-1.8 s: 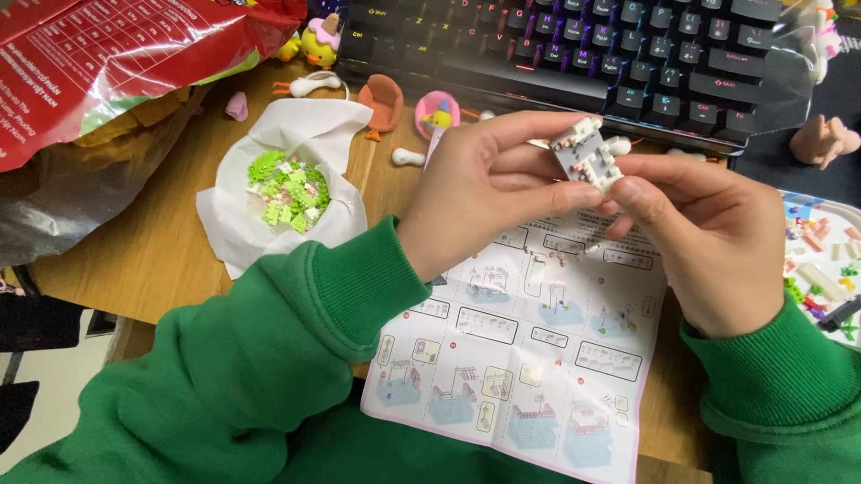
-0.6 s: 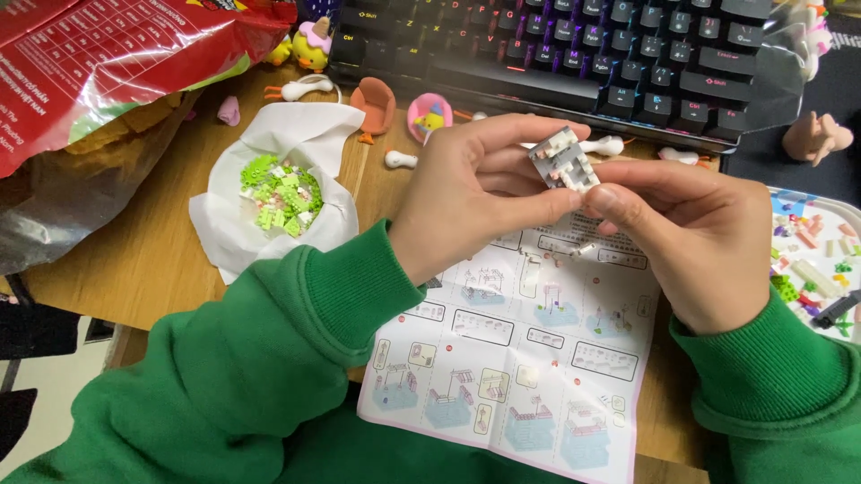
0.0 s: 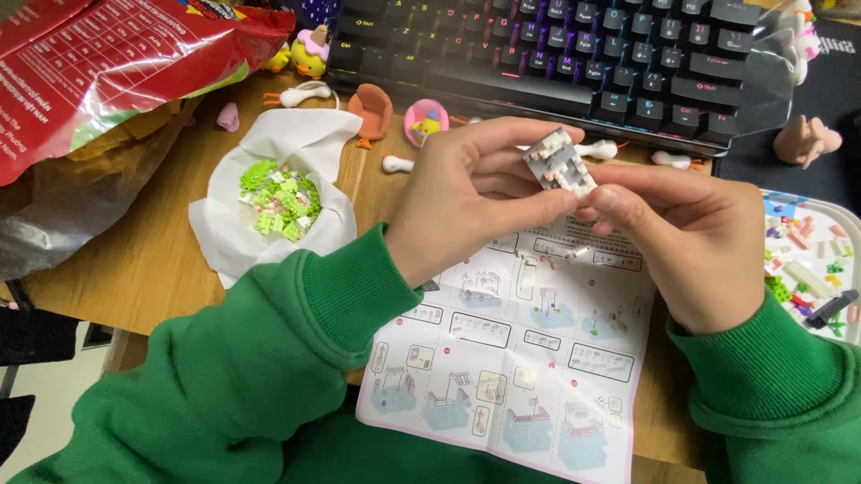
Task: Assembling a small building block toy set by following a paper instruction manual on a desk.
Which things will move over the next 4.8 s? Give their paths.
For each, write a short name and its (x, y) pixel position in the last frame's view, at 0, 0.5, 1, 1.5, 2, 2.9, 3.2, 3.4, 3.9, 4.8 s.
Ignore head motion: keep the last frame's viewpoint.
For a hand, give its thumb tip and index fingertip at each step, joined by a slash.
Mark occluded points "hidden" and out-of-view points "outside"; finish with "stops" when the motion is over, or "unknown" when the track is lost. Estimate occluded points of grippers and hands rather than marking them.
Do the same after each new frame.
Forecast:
grey and white block assembly: (560, 165) (562, 167) (562, 169) (563, 173) (561, 180) (537, 149) stops
left hand: (573, 203)/(580, 138) (577, 204)/(584, 137) (579, 213)/(585, 129) (575, 213)/(587, 134) (574, 213)/(588, 149) (549, 187)/(556, 111) (546, 186)/(557, 112) (549, 187)/(556, 116) (546, 181)/(551, 110) (559, 186)/(552, 105)
right hand: (598, 191)/(592, 172) (595, 193)/(590, 170) (597, 197)/(599, 168) (595, 198)/(601, 172) (592, 199)/(587, 177) (567, 260)/(556, 241) (560, 264)/(552, 245) (559, 262)/(553, 245) (564, 259)/(555, 244) (552, 260)/(551, 242)

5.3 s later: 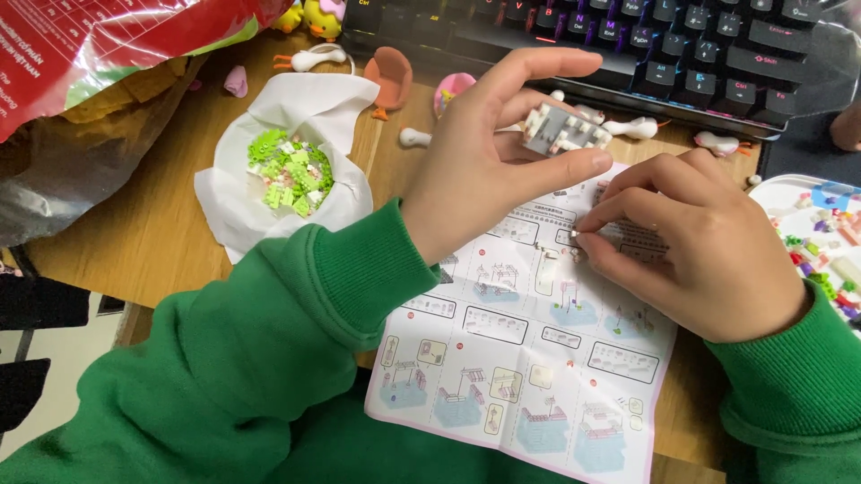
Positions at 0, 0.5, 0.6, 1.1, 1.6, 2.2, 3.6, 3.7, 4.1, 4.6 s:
grey and white block assembly: (565, 132) (555, 142) (554, 140) (562, 136) (564, 134) (575, 141) (590, 175) (590, 175) (589, 177) (597, 179)
tiny white brick: (573, 234) (583, 223) (584, 221) (572, 216) (576, 222) (580, 229) (617, 178) (617, 177) (617, 180) (624, 179)
left hand: (606, 161)/(596, 72) (603, 158)/(603, 107) (606, 154)/(608, 112) (585, 145)/(608, 99) (561, 165)/(606, 91) (572, 164)/(611, 102) (588, 198)/(640, 126) (587, 196)/(639, 128) (583, 198)/(642, 131) (586, 197)/(649, 138)
right hand: (582, 243)/(589, 228) (594, 232)/(601, 219) (594, 232)/(600, 216) (589, 228)/(586, 211) (606, 255)/(591, 237) (596, 238)/(589, 221) (629, 177)/(638, 168) (630, 178)/(639, 166) (628, 182)/(637, 173) (633, 180)/(651, 165)

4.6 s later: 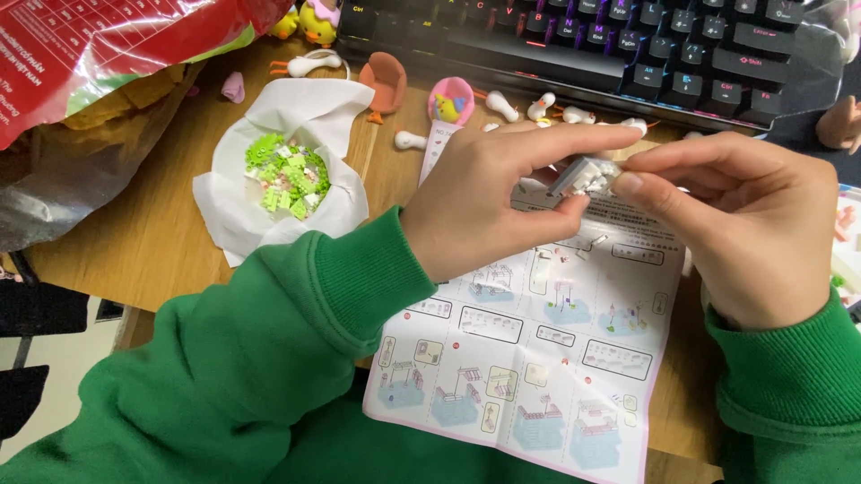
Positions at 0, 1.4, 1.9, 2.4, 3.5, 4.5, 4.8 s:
grey and white block assembly: (585, 177) (586, 142) (567, 124) (567, 127) (609, 162) (618, 163) (621, 164)
tiny white brick: hidden hidden (580, 257) (577, 243) (638, 148) (648, 139) (652, 138)
left hand: (575, 194)/(633, 137) (587, 165)/(619, 107) (576, 149)/(592, 91) (583, 153)/(585, 108) (614, 204)/(637, 133) (616, 222)/(640, 120) (618, 220)/(641, 123)
right hand: (620, 178)/(638, 163) (637, 161)/(640, 136) (605, 249)/(587, 228) (590, 254)/(587, 235) (639, 164)/(660, 144) (652, 147)/(666, 140) (657, 150)/(672, 140)

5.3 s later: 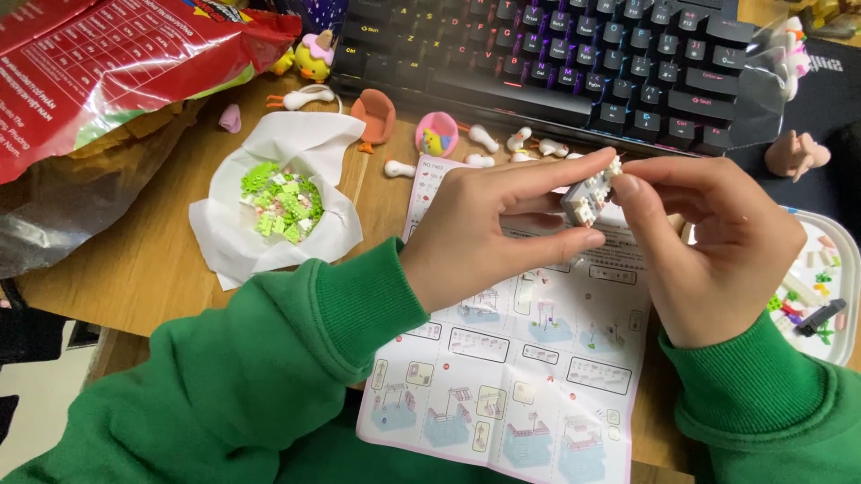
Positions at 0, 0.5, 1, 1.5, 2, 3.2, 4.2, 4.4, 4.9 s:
grey and white block assembly: (591, 192) (590, 193) (601, 193) (603, 200) (608, 183) (606, 186) (586, 186) (583, 184) (572, 183)
left hand: (594, 244)/(606, 153) (594, 246)/(603, 161) (592, 239)/(615, 159) (592, 241)/(619, 167) (588, 230)/(622, 152) (584, 228)/(618, 152) (565, 215)/(608, 155) (574, 228)/(605, 153) (583, 220)/(598, 165)
right hand: (627, 170)/(634, 172) (623, 169)/(627, 168) (632, 177)/(625, 146) (636, 183)/(628, 167) (645, 182)/(639, 158) (653, 176)/(634, 165) (614, 183)/(621, 159) (612, 183)/(622, 162) (602, 204)/(615, 165)

